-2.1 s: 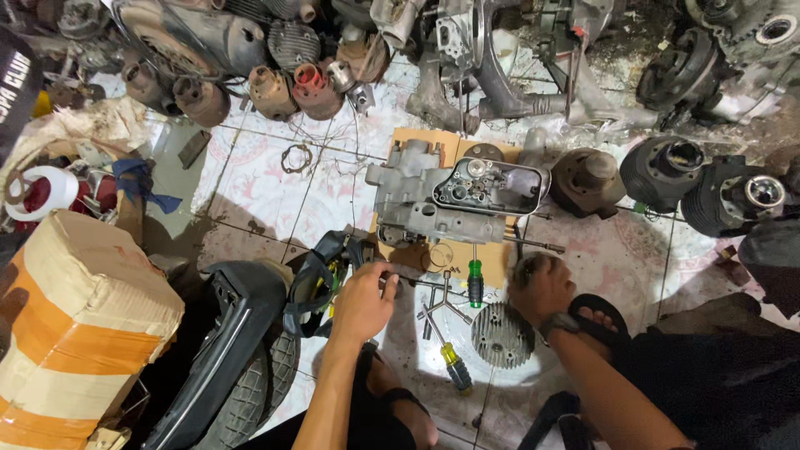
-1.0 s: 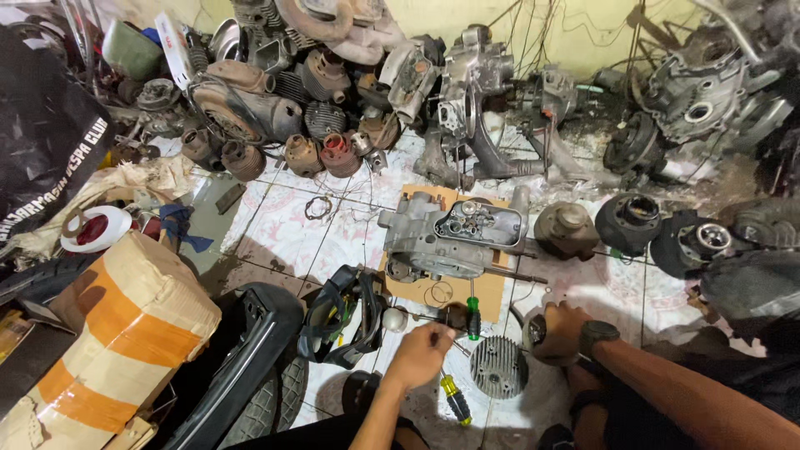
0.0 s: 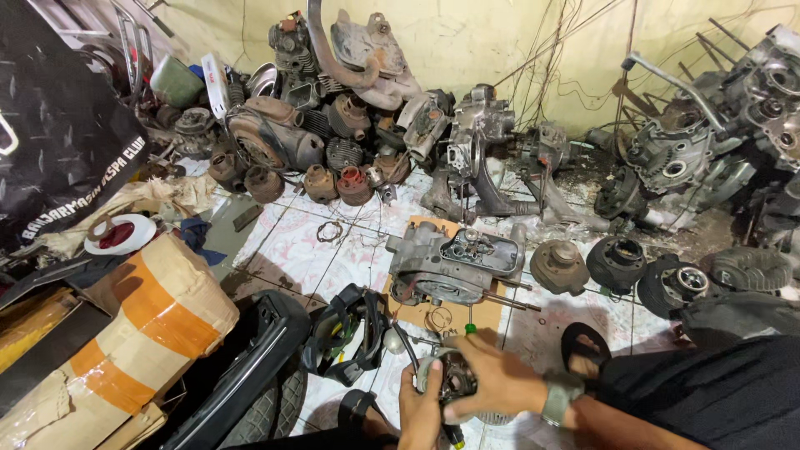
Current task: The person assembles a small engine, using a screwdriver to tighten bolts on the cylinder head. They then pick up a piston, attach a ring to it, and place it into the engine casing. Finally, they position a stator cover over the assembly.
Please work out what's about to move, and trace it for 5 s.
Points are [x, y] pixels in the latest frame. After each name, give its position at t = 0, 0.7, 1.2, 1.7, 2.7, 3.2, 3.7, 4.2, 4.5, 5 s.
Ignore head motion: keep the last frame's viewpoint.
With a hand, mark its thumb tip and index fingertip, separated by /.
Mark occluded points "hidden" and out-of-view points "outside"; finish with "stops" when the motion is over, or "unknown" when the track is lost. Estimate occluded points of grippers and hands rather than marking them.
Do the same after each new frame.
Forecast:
round stator plate with coils and cable: [451, 379] [447, 372] [443, 376] [437, 372] [434, 392] [417, 396] [407, 404] stops
left hand: [436, 362]/[430, 363] [433, 360]/[428, 364] [426, 366]/[423, 368] [416, 361]/[414, 365] [403, 370]/[408, 383] [398, 374]/[401, 391] [392, 381]/[395, 393] [387, 389]/[391, 402] [403, 387]/[378, 397] [405, 388]/[379, 393]
right hand: [448, 419]/[446, 345] [465, 284]/[460, 269] [462, 286]/[456, 271] [462, 285]/[459, 276] [460, 273]/[454, 261] [457, 277]/[454, 262] [458, 276]/[458, 263] [444, 271]/[451, 260] [455, 277]/[450, 256] [451, 292]/[451, 275]

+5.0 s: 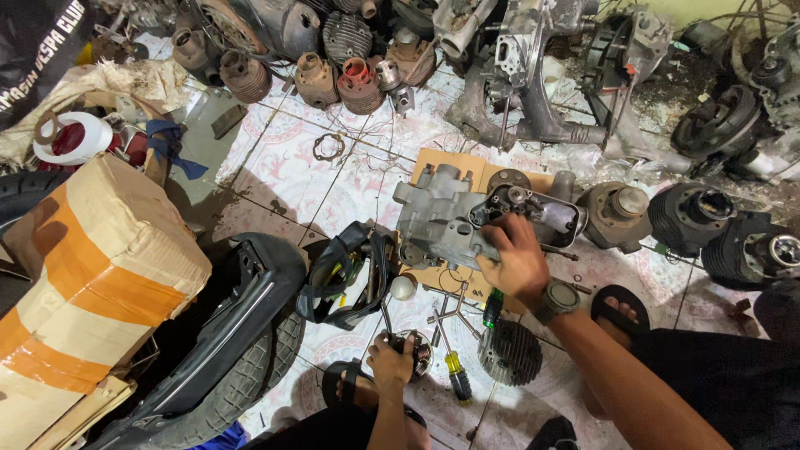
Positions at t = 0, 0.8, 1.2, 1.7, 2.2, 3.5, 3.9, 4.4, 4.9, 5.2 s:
silver piston: [402, 288] [402, 288] [402, 288] [402, 288] [402, 288] hidden [432, 329] [424, 374] [457, 391] [448, 392]
thin metal piston ring: [452, 280] hidden hidden [441, 322] [454, 339] [501, 316] [519, 336] [502, 366] [546, 403] [530, 375]
left hand: [411, 338]/[382, 338] [451, 295]/[451, 286] [451, 293]/[452, 283] [438, 337]/[441, 337] [455, 349]/[452, 350] [407, 303]/[405, 284] [435, 347]/[419, 287] [430, 394]/[422, 314] [443, 401]/[454, 321] [439, 398]/[466, 334]
right hand: [482, 253]/[485, 233] [475, 231]/[479, 214] [475, 231]/[481, 216] [479, 265]/[481, 240] [477, 292]/[483, 267] [480, 339]/[477, 308] [514, 338]/[509, 334] [509, 325]/[481, 312] [529, 343]/[507, 337] [513, 324]/[494, 323]

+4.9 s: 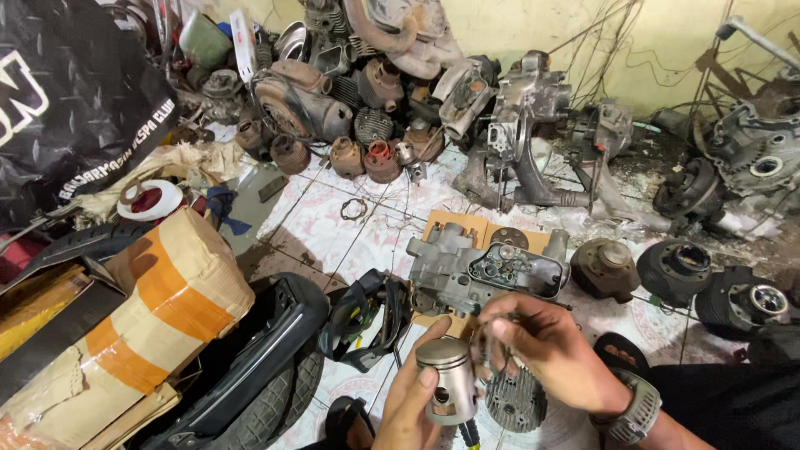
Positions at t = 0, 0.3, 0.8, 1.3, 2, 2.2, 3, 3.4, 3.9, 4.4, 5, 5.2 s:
silver piston: [448, 379] [440, 380] [467, 388] [466, 388] [447, 375] [444, 373] [431, 346] [427, 349] [442, 367] [440, 367] stops
thin metal piston ring: [492, 346] [489, 336] [473, 359] [469, 351] [444, 347] [439, 344] [439, 333] [442, 338] [465, 358] [471, 362] [457, 363] [459, 364]
left hand: [433, 372]/[446, 325] [430, 372]/[456, 335] [448, 357]/[468, 336] [449, 353]/[469, 335] [429, 348]/[444, 334] [425, 346]/[441, 332] [443, 356]/[429, 307] [445, 362]/[430, 317] [462, 385]/[447, 333] [471, 386]/[442, 332] [467, 394]/[440, 338] [469, 395]/[442, 340]
right hand: [493, 326]/[479, 324] [485, 316]/[472, 317] [463, 334]/[450, 338] [471, 318]/[453, 313] [461, 370]/[457, 352] [458, 364]/[454, 352] [463, 364]/[457, 356] [462, 385]/[461, 350] [467, 342]/[463, 329] [477, 349]/[478, 324] [466, 343]/[456, 331] [470, 345]/[458, 336]

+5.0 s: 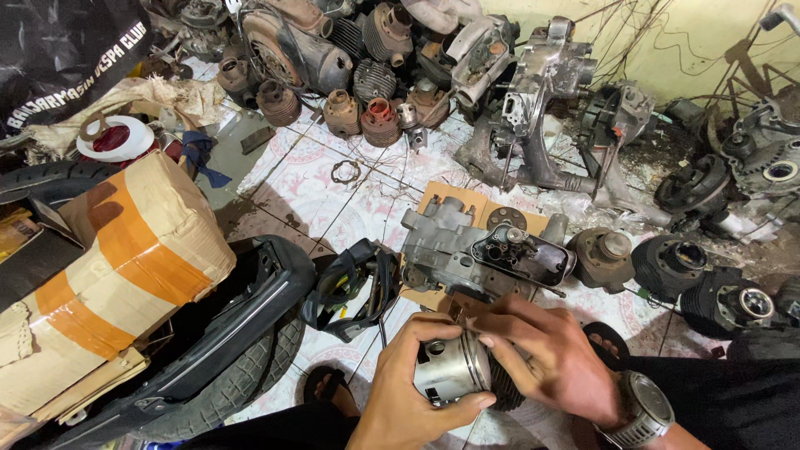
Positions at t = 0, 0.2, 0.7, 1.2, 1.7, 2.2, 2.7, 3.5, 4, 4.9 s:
silver piston: [451, 369] [453, 370] [458, 383] [460, 397] [463, 406] [462, 410] [461, 414] [466, 427] [465, 425] [454, 402]
thin metal piston ring: [476, 361] [479, 362] [483, 379] [486, 391] [490, 397] [491, 399] [490, 405] [491, 424] [493, 421] [478, 397]
left hand: [488, 397]/[458, 332] [489, 399]/[461, 334] [493, 421]/[470, 349] [493, 437]/[473, 362] [500, 440]/[492, 393] [496, 440]/[490, 396] [492, 449]/[487, 396] outside/[486, 402] outside/[489, 400] [487, 428]/[475, 371]
right hand: [488, 340]/[476, 325] [494, 342]/[479, 331] [528, 373]/[485, 347] [489, 347]/[484, 364] [482, 357]/[486, 369] [484, 361]/[486, 372] [487, 373]/[484, 380] [497, 391]/[500, 397] [505, 396]/[491, 395] [489, 404]/[472, 362]

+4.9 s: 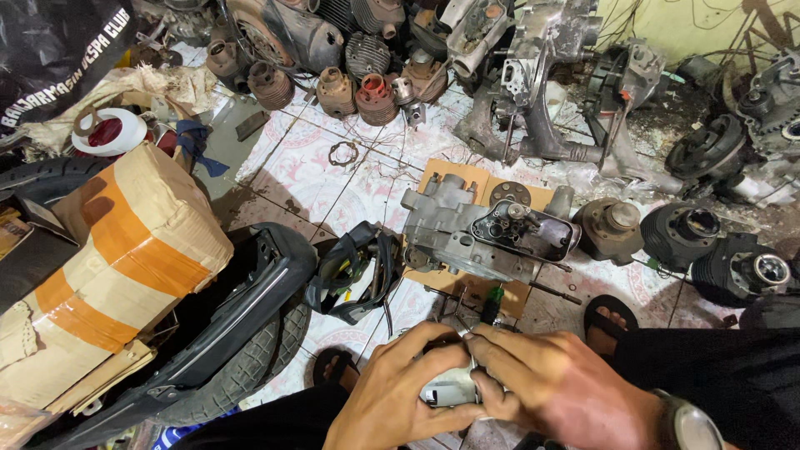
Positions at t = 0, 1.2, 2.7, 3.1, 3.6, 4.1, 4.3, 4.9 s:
silver piston: [451, 385] [443, 344] [449, 350] [453, 350] [435, 330] [448, 342] [476, 366] [474, 369]
thin metal piston ring: [476, 379] [445, 324] [474, 345] [479, 344] [534, 301] [522, 326] [492, 341] [487, 344]
left hand: [485, 411]/[471, 353] [422, 324]/[429, 304] [493, 403]/[431, 295] [494, 403]/[438, 299] [438, 335]/[438, 291] [422, 316]/[459, 314] [448, 333]/[480, 315] [454, 330]/[482, 312]
right hand: [488, 386]/[470, 344] [470, 337]/[469, 340] [485, 393]/[456, 310] [484, 394]/[459, 311] [518, 297]/[496, 285] [501, 302]/[489, 293] [479, 317]/[463, 318] [465, 323]/[455, 325]

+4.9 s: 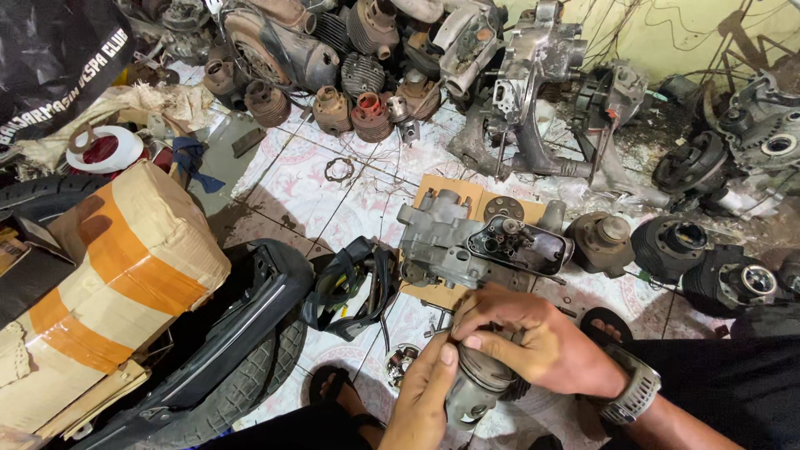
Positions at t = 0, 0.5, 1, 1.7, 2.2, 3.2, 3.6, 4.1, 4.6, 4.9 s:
silver piston: [472, 385] [449, 365] [442, 355] [441, 357] [440, 360] [475, 354] [494, 359] [496, 348] [483, 353] [480, 350]
thin metal piston ring: [485, 360] [450, 344] [440, 332] [439, 336] [435, 339] [459, 327] [468, 333] [471, 321] [464, 325] [458, 322]
left hand: [452, 346]/[480, 328] [424, 333]/[449, 321] [413, 333]/[427, 299] [411, 334]/[431, 316] [407, 333]/[430, 321] [425, 345]/[443, 313] [433, 343]/[437, 343] [436, 341]/[442, 334] [441, 337]/[441, 328] [435, 335]/[436, 328]
right hand: [464, 340]/[453, 341] [471, 364]/[461, 348] [473, 350]/[458, 331] [471, 352]/[456, 337] [469, 358]/[456, 348] [465, 374]/[495, 312] [487, 372]/[499, 315] [494, 334]/[515, 311] [472, 375]/[486, 317] [469, 365]/[474, 311]

